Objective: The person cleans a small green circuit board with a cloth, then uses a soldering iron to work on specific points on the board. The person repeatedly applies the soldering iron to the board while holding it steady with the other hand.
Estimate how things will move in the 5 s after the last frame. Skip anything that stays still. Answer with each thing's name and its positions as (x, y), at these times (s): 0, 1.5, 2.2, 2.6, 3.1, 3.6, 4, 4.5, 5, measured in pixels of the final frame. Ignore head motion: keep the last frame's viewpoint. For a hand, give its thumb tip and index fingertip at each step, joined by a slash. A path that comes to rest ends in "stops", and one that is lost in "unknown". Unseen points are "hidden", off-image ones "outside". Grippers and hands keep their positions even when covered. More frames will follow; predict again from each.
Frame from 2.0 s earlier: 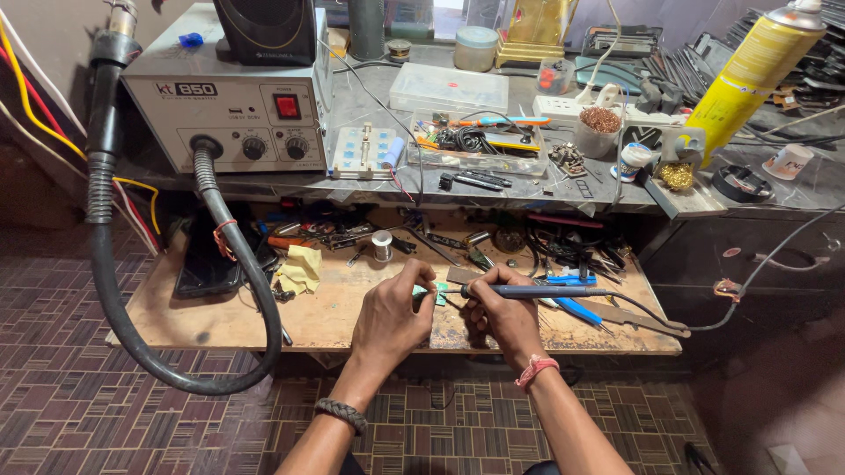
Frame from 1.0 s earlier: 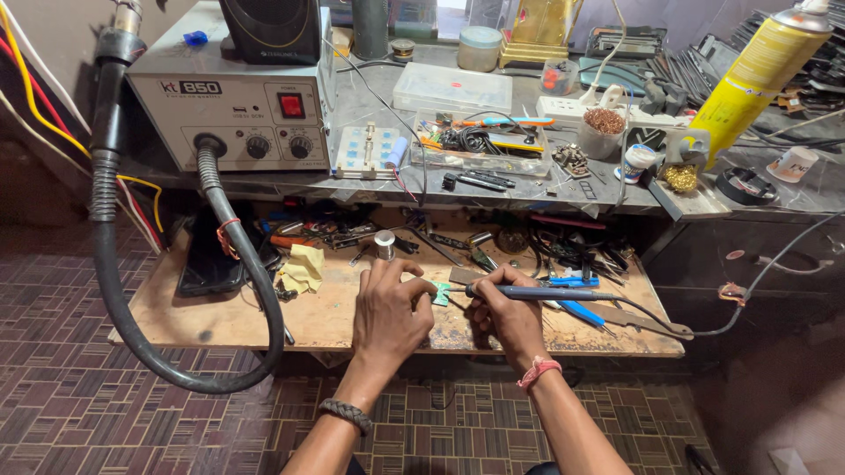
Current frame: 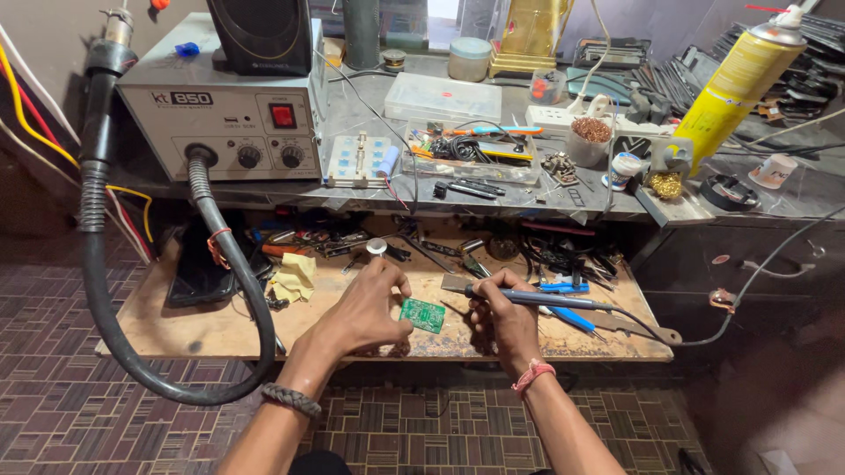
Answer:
blue-handled soldering iron: (531, 298) (525, 296) (521, 299) (514, 300) stops
left hand: (400, 323)/(397, 298) (406, 311)/(409, 290) stops
right hand: (481, 283)/(481, 292) (477, 279)/(476, 288) (460, 286)/(476, 306) (458, 286)/(470, 304) (455, 289)/(468, 305) stops

